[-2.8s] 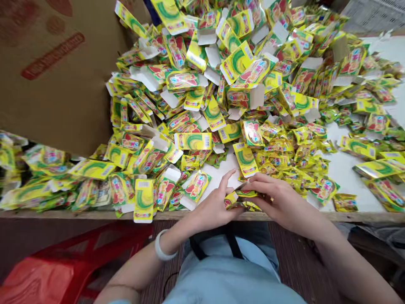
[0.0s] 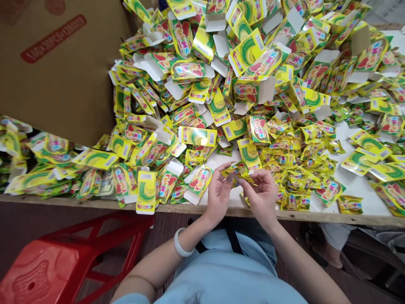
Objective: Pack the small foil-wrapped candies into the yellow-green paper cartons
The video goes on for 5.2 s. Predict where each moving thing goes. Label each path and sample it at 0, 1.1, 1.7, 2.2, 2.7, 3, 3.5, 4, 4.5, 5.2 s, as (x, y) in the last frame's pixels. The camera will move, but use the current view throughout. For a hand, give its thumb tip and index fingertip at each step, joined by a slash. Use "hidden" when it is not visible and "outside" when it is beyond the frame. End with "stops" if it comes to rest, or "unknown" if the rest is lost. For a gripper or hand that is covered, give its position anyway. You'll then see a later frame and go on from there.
yellow-green paper carton: (199, 183) (245, 176) (236, 200) (241, 207) (247, 216) (247, 220) (370, 166) hidden hidden hidden
bunch of foil-wrapped candies: (237, 172) (256, 192) (255, 194) (246, 200) hidden hidden hidden hidden hidden hidden
bunch of foil-wrapped candies: hidden hidden hidden hidden hidden hidden hidden (256, 173) (249, 176) (237, 193)
left hand: (232, 173)/(234, 164) (240, 201)/(216, 152) (255, 219)/(249, 179) (247, 230)/(250, 185) (255, 242)/(258, 193) (256, 244)/(255, 192) (221, 165)/(231, 154) (224, 156)/(226, 153) (227, 158)/(228, 158) (236, 202)/(232, 187)
right hand: (240, 178)/(253, 179) (260, 187)/(255, 186) (255, 197)/(249, 197) (255, 210)/(250, 216) (265, 216)/(257, 219) (258, 227)/(248, 230) (344, 181)/(359, 163) (255, 172)/(249, 170) (260, 176)/(258, 177) (236, 205)/(237, 203)

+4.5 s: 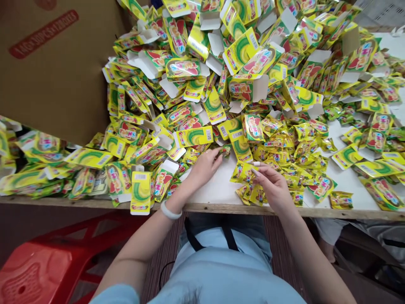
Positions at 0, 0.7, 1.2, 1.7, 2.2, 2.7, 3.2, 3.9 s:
yellow-green paper carton: (140, 193) (140, 193) (173, 180) (226, 183) (231, 219) (235, 201) stops
bunch of foil-wrapped candies: (244, 173) (232, 191) (244, 188) (246, 183) (248, 197) (255, 189) (242, 196) hidden
left hand: (222, 156)/(224, 156) (231, 199)/(227, 185) (182, 197)/(171, 181) (219, 191)/(231, 173) (230, 214)/(229, 200) (250, 219)/(253, 209) (249, 216)/(251, 196) (245, 221)/(250, 205)
right hand: (255, 173)/(253, 174) (231, 202)/(232, 200) (242, 192)/(244, 194) (248, 185)/(246, 183) (253, 193)/(249, 195) (253, 195)/(252, 190) (254, 202)/(241, 206) (249, 205)/(244, 215)

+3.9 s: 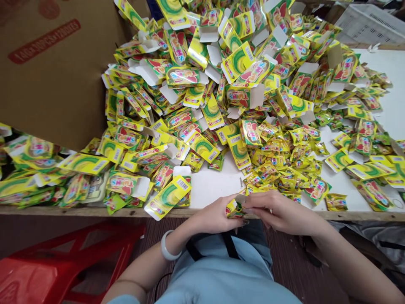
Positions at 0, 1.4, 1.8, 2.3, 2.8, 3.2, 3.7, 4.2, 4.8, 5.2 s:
yellow-green paper carton: hidden hidden (215, 156) (215, 156) (222, 171) (232, 184) (240, 194) (238, 201) (245, 207) hidden
bunch of foil-wrapped candies: hidden (254, 193) (253, 192) (243, 200) (251, 197) (267, 190) (271, 173) (258, 198) hidden hidden
yellow-green paper carton: (168, 197) (168, 197) (168, 197) (168, 197) (168, 197) (168, 197) (168, 197) (168, 197) (168, 197) (155, 180)
left hand: (246, 226)/(250, 209) (219, 180)/(223, 166) (218, 174)/(222, 173) (238, 207)/(241, 187) (221, 174)/(226, 161) (229, 187)/(228, 178) (249, 211)/(250, 202) (251, 216)/(255, 197) (257, 233)/(253, 186) (172, 187)/(155, 169)
right hand: (249, 209)/(244, 219) (254, 194)/(261, 187) (257, 195)/(256, 191) (241, 202)/(237, 181) (254, 204)/(246, 199) (265, 194)/(264, 187) (267, 181)/(267, 174) (263, 202)/(249, 199) (268, 214)/(264, 220) (262, 172)/(264, 165)

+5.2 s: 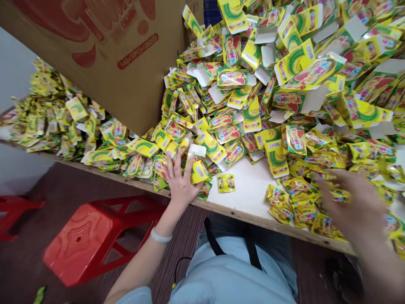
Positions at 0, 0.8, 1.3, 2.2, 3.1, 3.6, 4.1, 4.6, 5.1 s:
bunch of foil-wrapped candies: hidden hidden hidden (173, 184) (173, 184) (210, 179) (264, 204) (260, 199) (279, 216)
bunch of yellow-green paper cartons: hidden (204, 144) (198, 167) (260, 167) hidden hidden hidden hidden hidden
left hand: (204, 177)/(193, 157) (208, 165)/(199, 135) (170, 174)/(141, 164) (256, 193)/(235, 162) (217, 185)/(212, 168) (214, 179)/(211, 179) (261, 189)/(257, 197) (265, 195)/(266, 190) (266, 219)/(270, 197)
right hand: (304, 182)/(306, 175) (208, 169)/(216, 155) (212, 185)/(218, 161) (274, 176)/(270, 168) (291, 212)/(293, 208) (291, 211)/(287, 214) (287, 206)/(271, 207) (272, 193)/(265, 196) (281, 223)/(274, 214)

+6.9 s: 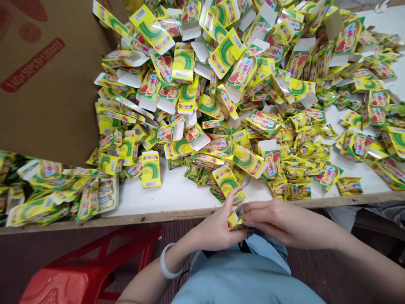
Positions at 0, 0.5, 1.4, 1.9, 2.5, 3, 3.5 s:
yellow-green paper carton: (236, 220) (367, 136) hidden hidden hidden hidden hidden
yellow-green paper carton: (228, 183) (228, 183) (228, 183) (228, 183) (228, 183) (208, 198) (217, 233)
bunch of foil-wrapped candies: hidden hidden (299, 166) (222, 195) (251, 201) (231, 213) (235, 192)
left hand: (249, 236)/(245, 188) (212, 190)/(213, 177) (183, 188)/(178, 178) (213, 192)/(215, 184) (212, 196)/(209, 184) (218, 198)/(212, 183) (241, 241)/(233, 230)
right hand: (250, 225)/(246, 238) (368, 140)/(379, 143) (306, 168)/(310, 169) (231, 189)/(232, 192) (244, 207)/(240, 202) (228, 221)/(221, 217) (235, 199)/(232, 192)

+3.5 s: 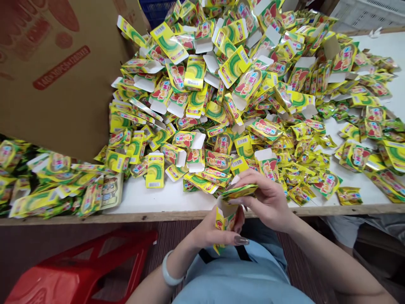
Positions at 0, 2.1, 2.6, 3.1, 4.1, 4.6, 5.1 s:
yellow-green paper carton: hidden hidden hidden hidden (257, 167) (241, 182) (247, 202)
bunch of foil-wrapped candies: hidden hidden hidden (236, 204) (291, 182) (285, 193) (266, 200)
left hand: (243, 239)/(234, 231) (223, 181)/(217, 167) (227, 192)/(223, 185) (232, 197)/(236, 191) (261, 166)/(257, 165) (255, 184)/(253, 175) (266, 221)/(260, 183)
right hand: (239, 198)/(237, 191) outside (301, 195)/(310, 200) (244, 209)/(249, 208) (293, 185)/(286, 176) (283, 203)/(276, 194) (275, 203)/(260, 201)

